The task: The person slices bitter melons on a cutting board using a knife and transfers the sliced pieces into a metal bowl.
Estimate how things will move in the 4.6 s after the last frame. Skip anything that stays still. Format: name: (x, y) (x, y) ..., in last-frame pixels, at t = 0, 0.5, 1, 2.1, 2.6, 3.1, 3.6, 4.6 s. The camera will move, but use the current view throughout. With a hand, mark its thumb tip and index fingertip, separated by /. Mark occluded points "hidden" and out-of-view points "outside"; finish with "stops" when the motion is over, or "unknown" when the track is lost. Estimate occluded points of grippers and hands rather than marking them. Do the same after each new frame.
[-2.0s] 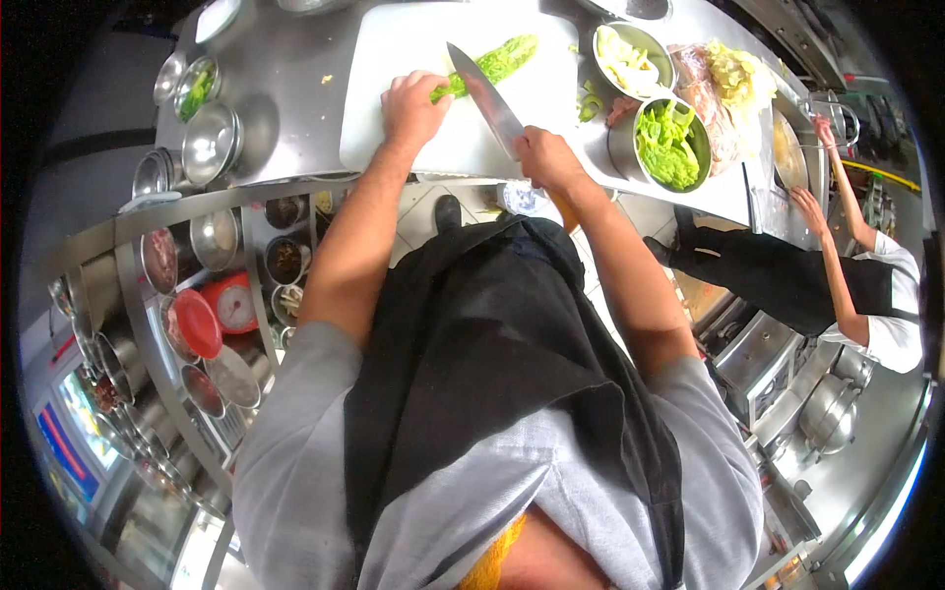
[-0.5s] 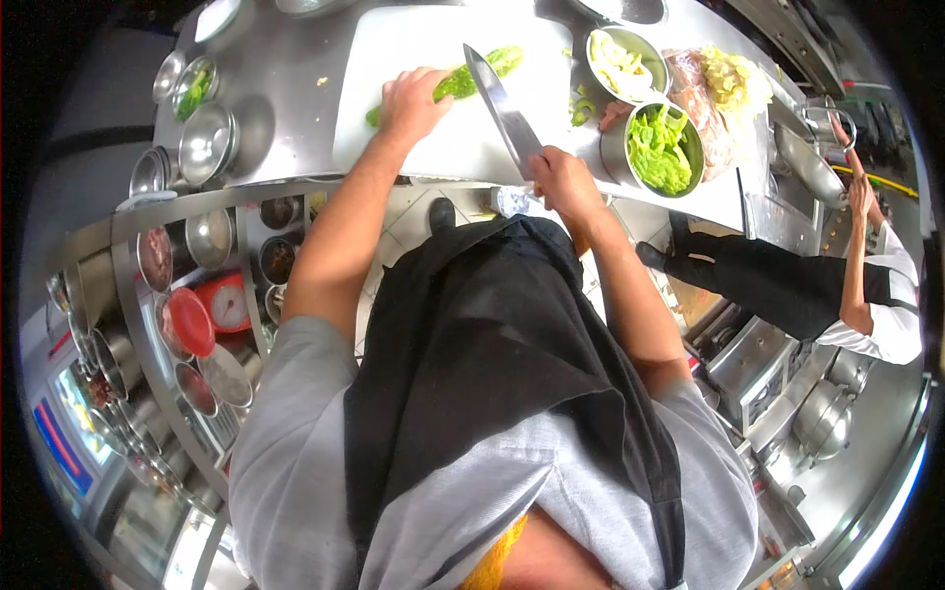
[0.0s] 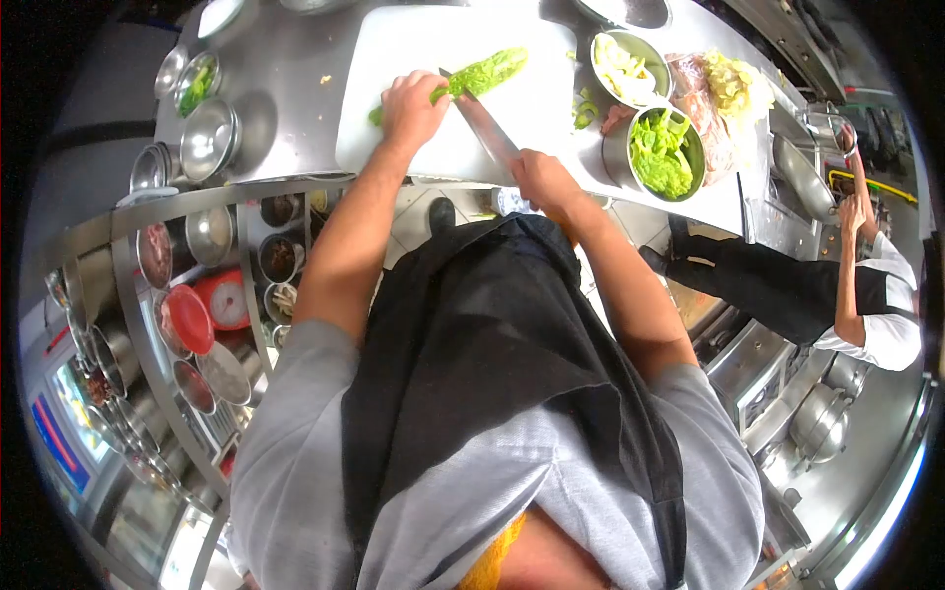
chef's knife with orange handle: (503, 149) (523, 125) (545, 180) (573, 180) (549, 146) (520, 139) (550, 149) (543, 132)
green bitter melon piece: (477, 75) (483, 75) (484, 75) (496, 72) (476, 82) (476, 80) stops
left hand: (446, 93)/(445, 80) (461, 89)/(459, 74) (457, 86)/(455, 72) (494, 82)/(495, 54) (465, 93)/(463, 70) (464, 91)/(465, 71) (470, 89)/(466, 67) (479, 84)/(477, 65)
right hand: (515, 160)/(520, 170) (534, 133)/(539, 148) (556, 191)/(562, 201) (580, 195)/(585, 210) (561, 155)/(564, 169) (527, 146)/(530, 161) (558, 159)/(560, 173) (549, 137)/(555, 153)

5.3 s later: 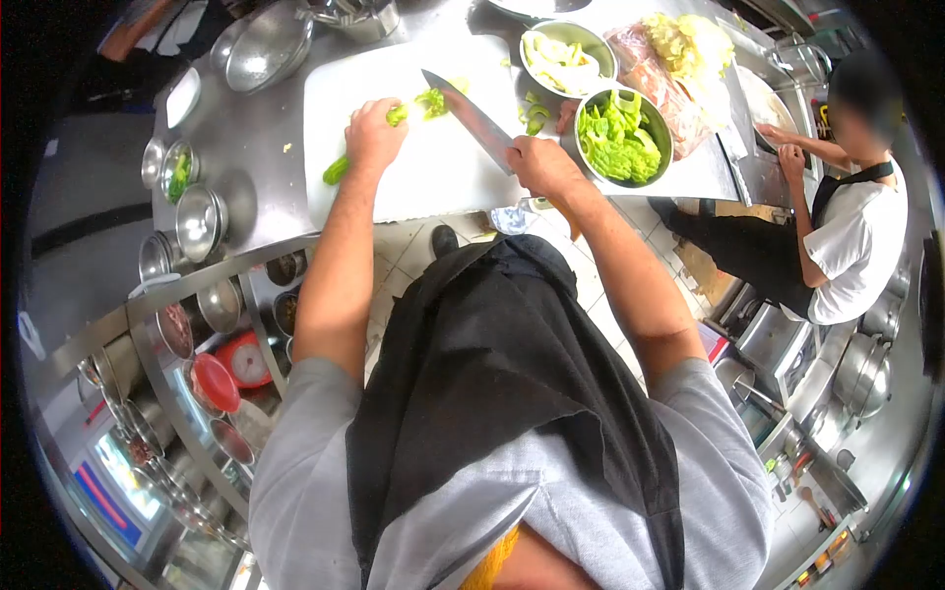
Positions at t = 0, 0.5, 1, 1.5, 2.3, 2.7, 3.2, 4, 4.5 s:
chef's knife with orange handle: (502, 149) (502, 146) (504, 139) (511, 152) (508, 154) (530, 153) (509, 168) (469, 162) (529, 183)
green bitter melon piece: (431, 102) (431, 102) (431, 102) (431, 102) (436, 113) (445, 108) (455, 108) (438, 109) (458, 99)
small pale bitter melon slice: (394, 115) (387, 110) (396, 111) (473, 35) hidden hidden hidden hidden hidden
left hand: (402, 119)/(398, 99) (397, 113)/(389, 100) (395, 113)/(395, 94) (484, 44)/(477, 29) (426, 112)/(427, 104) (432, 117)/(430, 105) (445, 109)/(438, 94) (447, 109)/(439, 95) (450, 90)/(464, 78)
right hand: (510, 149)/(518, 158) (511, 148)/(516, 159) (504, 137)/(512, 148) (511, 150)/(516, 161) (516, 151)/(522, 161) (538, 165)/(539, 170) (520, 190)/(524, 183) (473, 171)/(476, 166) (531, 208)/(538, 203)

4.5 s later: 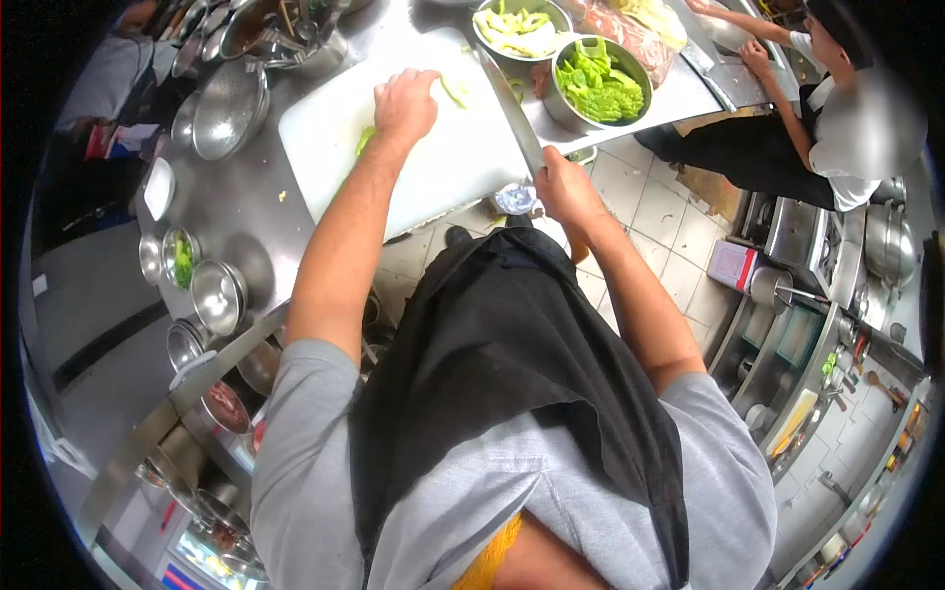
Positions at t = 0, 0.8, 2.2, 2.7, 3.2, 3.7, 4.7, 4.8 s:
chef's knife with orange handle: (532, 150) (554, 156) (495, 151) (517, 138) (514, 160) (518, 137) (520, 153) (514, 149)
left hand: (423, 88)/(433, 74) (422, 37)/(413, 23) (416, 115)/(414, 113) (425, 118)/(419, 109) (428, 117)/(425, 111) (441, 114)/(438, 102) stops
right hand: (541, 172)/(545, 167) (568, 168)/(572, 174) (505, 151)/(512, 160) (531, 145)/(536, 153) (522, 161)/(528, 169) (530, 143)/(535, 154) (524, 153)/(530, 166) (522, 149)/(527, 161)

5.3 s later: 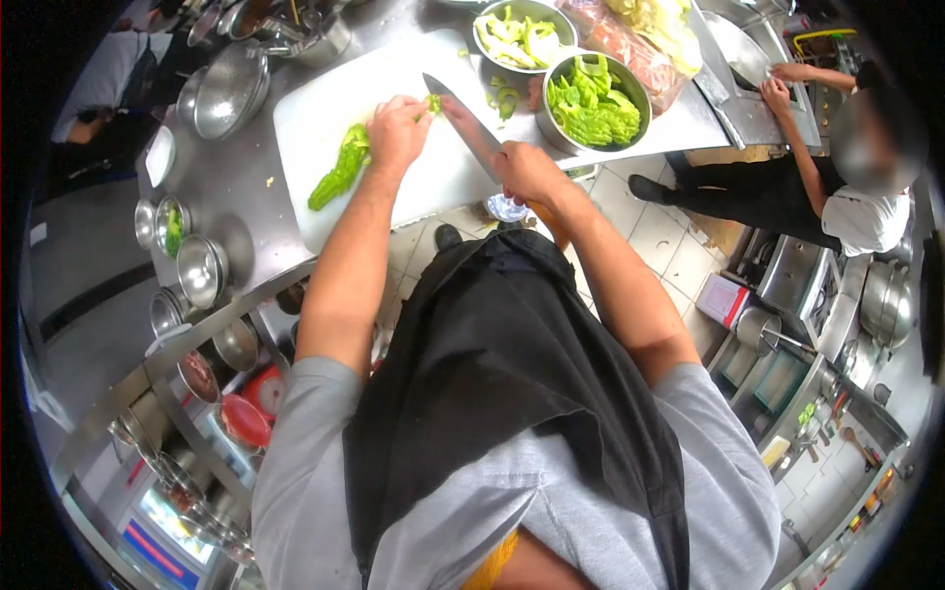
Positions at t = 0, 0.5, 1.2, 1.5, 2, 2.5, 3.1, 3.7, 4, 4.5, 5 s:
chef's knife with orange handle: (492, 156) (489, 157) (511, 158) (506, 152) (501, 141) (505, 148) (548, 205) (556, 137) (584, 176) (518, 175) (480, 156)
long green bitter melon piece: (343, 170) (343, 170) (343, 170) (343, 170) (343, 170) (343, 170) (343, 170) (343, 170) (343, 170) (343, 170) (356, 150)
left hand: (429, 112)/(426, 104) (430, 110)/(427, 104) (439, 109)/(436, 94) (438, 106)/(436, 91) (439, 104)/(435, 89) (439, 105)/(435, 89) (435, 101)/(433, 85) (484, 33)/(486, 24) (482, 116)/(484, 100) (432, 19)/(424, 3) (382, 146)/(355, 123)
right hand: (497, 154)/(503, 169) (492, 161)/(499, 172) (518, 158)/(521, 166) (511, 149)/(516, 162) (505, 138)/(509, 154) (510, 148)/(516, 163) (556, 214)/(562, 221) (563, 147)/(568, 146) (590, 195)/(595, 198) (526, 180)/(533, 183) (487, 161)/(489, 167)

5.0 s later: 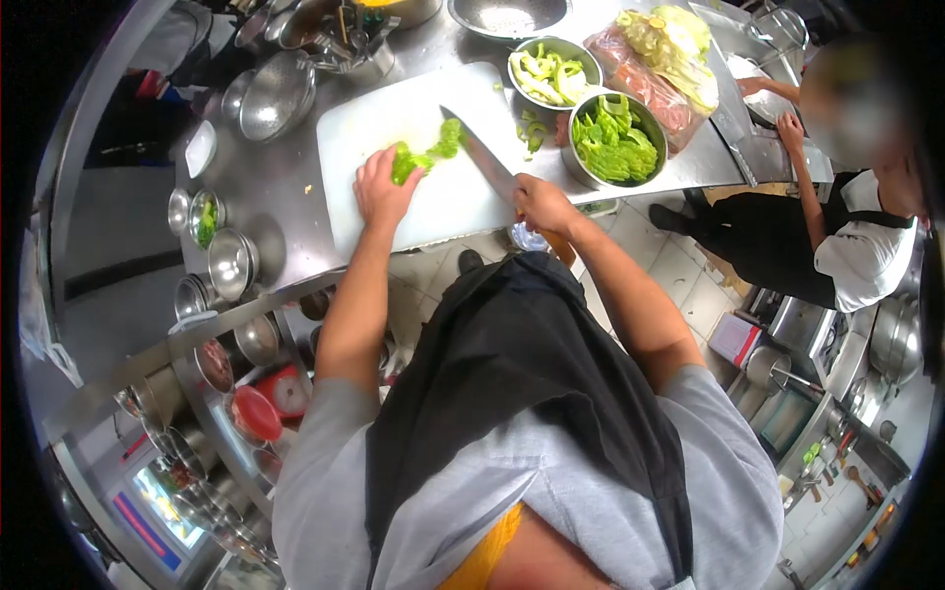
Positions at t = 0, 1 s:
chef's knife with orange handle: (508, 184) (495, 200)
long green bitter melon piece: (399, 168) (435, 162)
left hand: (419, 168)/(395, 144) (439, 142)/(420, 124)
right hand: (514, 190)/(516, 195) (498, 200)/(498, 207)

